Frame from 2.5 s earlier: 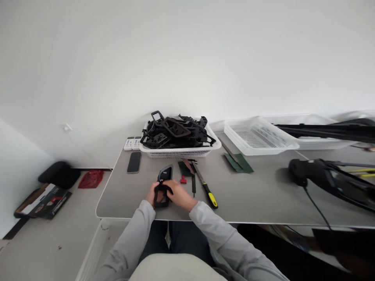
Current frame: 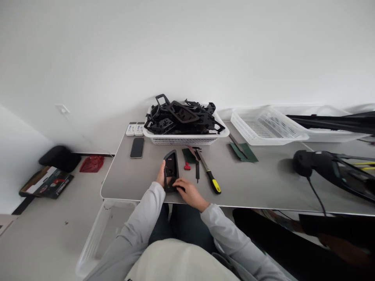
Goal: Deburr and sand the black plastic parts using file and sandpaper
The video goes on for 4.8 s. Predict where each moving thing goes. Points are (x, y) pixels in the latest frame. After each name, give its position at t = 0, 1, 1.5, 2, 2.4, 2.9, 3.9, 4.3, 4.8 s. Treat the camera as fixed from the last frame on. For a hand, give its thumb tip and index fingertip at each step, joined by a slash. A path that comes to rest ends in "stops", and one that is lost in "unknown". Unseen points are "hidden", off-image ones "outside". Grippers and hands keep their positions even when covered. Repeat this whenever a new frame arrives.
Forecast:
crumpled black sandpaper piece: (178, 187) (165, 173) (184, 156) (185, 169) (172, 167) (178, 167) (183, 174) (180, 169) (182, 173)
right hand: (178, 186)/(172, 186) (165, 173)/(161, 170) (182, 156)/(179, 152) (184, 167)/(177, 165) (174, 163)/(166, 161) (180, 168)/(171, 165) (182, 168)/(178, 165) (177, 168)/(172, 164) (181, 171)/(176, 168)

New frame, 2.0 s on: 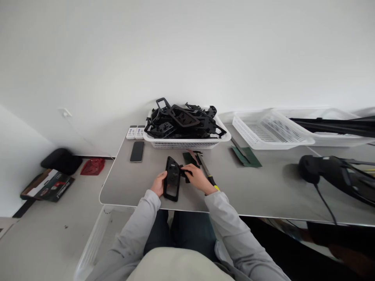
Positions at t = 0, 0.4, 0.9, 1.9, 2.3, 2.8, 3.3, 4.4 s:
black plastic trim frame: (172, 179) (171, 178) (172, 178) (171, 176) (169, 176) (169, 175) (167, 174) (167, 171)
crumpled black sandpaper piece: (186, 173) (172, 172) (178, 171) (183, 179) (181, 174) (182, 178) (182, 188) (170, 182)
left hand: (168, 171)/(169, 172) (169, 171)/(169, 173) (169, 171)/(169, 172) (165, 170)/(167, 171) stops
right hand: (185, 172)/(178, 170) (175, 167)/(166, 166) (180, 173)/(172, 170) (183, 173)/(179, 170) (177, 173)/(172, 168) (181, 176)/(176, 173) (182, 186)/(175, 182) (171, 185)/(165, 182)

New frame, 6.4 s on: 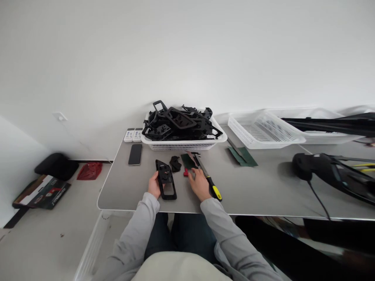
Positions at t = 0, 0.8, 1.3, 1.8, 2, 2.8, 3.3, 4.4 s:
black plastic trim frame: (166, 180) (166, 181) (166, 181) (166, 181) (166, 182) (168, 190) stops
black caliper: (196, 163) (196, 166) (196, 166) (198, 165) (198, 166) (185, 173) stops
left hand: (159, 171)/(161, 170) (161, 170)/(164, 171) (161, 170)/(164, 170) (161, 170)/(163, 170) (162, 170)/(164, 171) (168, 176)/(171, 175) stops
right hand: (190, 173)/(190, 169) (190, 174)/(192, 170) (192, 174)/(194, 169) (195, 165)/(195, 165) (196, 168)/(196, 165) (184, 174)/(183, 174) (181, 176)/(180, 169) (183, 173)/(182, 166)

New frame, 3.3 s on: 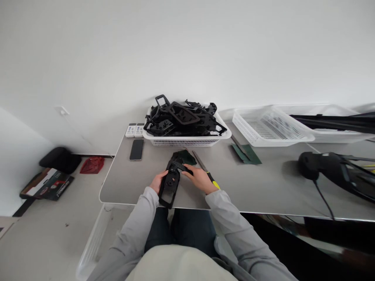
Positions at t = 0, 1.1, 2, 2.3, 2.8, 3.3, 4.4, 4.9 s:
black plastic trim frame: (169, 186) (169, 185) (169, 175) (174, 179) (168, 166) (167, 165) (166, 167) (159, 167)
black caliper: (187, 169) (188, 166) (184, 171) (185, 170) (188, 170) (189, 171) (195, 169) (182, 174)
left hand: (169, 171)/(172, 172) (168, 170)/(171, 172) (155, 165)/(168, 166) (169, 179)/(172, 172) (167, 174)/(164, 162) (168, 175)/(165, 162) (169, 176)/(166, 169) (171, 174)/(168, 169)
right hand: (183, 172)/(182, 165) (184, 170)/(184, 162) (180, 172)/(179, 167) (180, 172)/(180, 164) (186, 175)/(186, 168) (187, 174)/(188, 167) (190, 171)/(192, 166) (178, 175)/(179, 173)

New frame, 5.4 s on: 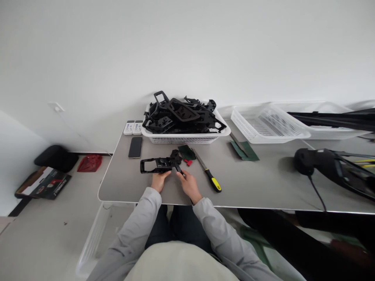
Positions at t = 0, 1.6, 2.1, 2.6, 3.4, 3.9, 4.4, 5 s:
black plastic trim frame: (159, 165) (167, 175) (169, 176) (171, 175) (167, 172) (167, 175) (167, 176) (165, 177)
black caliper: (180, 172) (184, 171) (183, 168) (182, 169) (187, 167) (189, 175) stops
small red scraper: (188, 162) (188, 162) (188, 162) (188, 162) (188, 162) (186, 163) (172, 167) (169, 167)
left hand: (171, 171)/(168, 167) (163, 167)/(167, 170) (168, 169)/(167, 167) (170, 172)/(170, 168) (165, 168)/(164, 163) stops
right hand: (177, 172)/(176, 171) (182, 163)/(179, 160) (181, 170)/(182, 164) (180, 171)/(182, 164) (185, 171)/(185, 166) (186, 164)/(186, 160) (172, 161)/(170, 162) (164, 165)/(163, 165)

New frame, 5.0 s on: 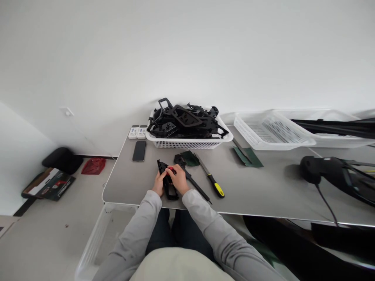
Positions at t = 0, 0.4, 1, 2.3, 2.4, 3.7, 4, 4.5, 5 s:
black plastic trim frame: (168, 180) (169, 173) (155, 183) hidden hidden hidden hidden hidden hidden
small red scraper: (172, 170) (178, 174) (200, 172) stops
left hand: (167, 169)/(167, 168) (177, 171)/(172, 170) (166, 183)/(168, 181) (108, 233)/(109, 225) (106, 231)/(108, 224) (145, 162)/(132, 156) stops
right hand: (167, 168)/(166, 169) (180, 166)/(177, 169) (163, 179)/(159, 179) unknown

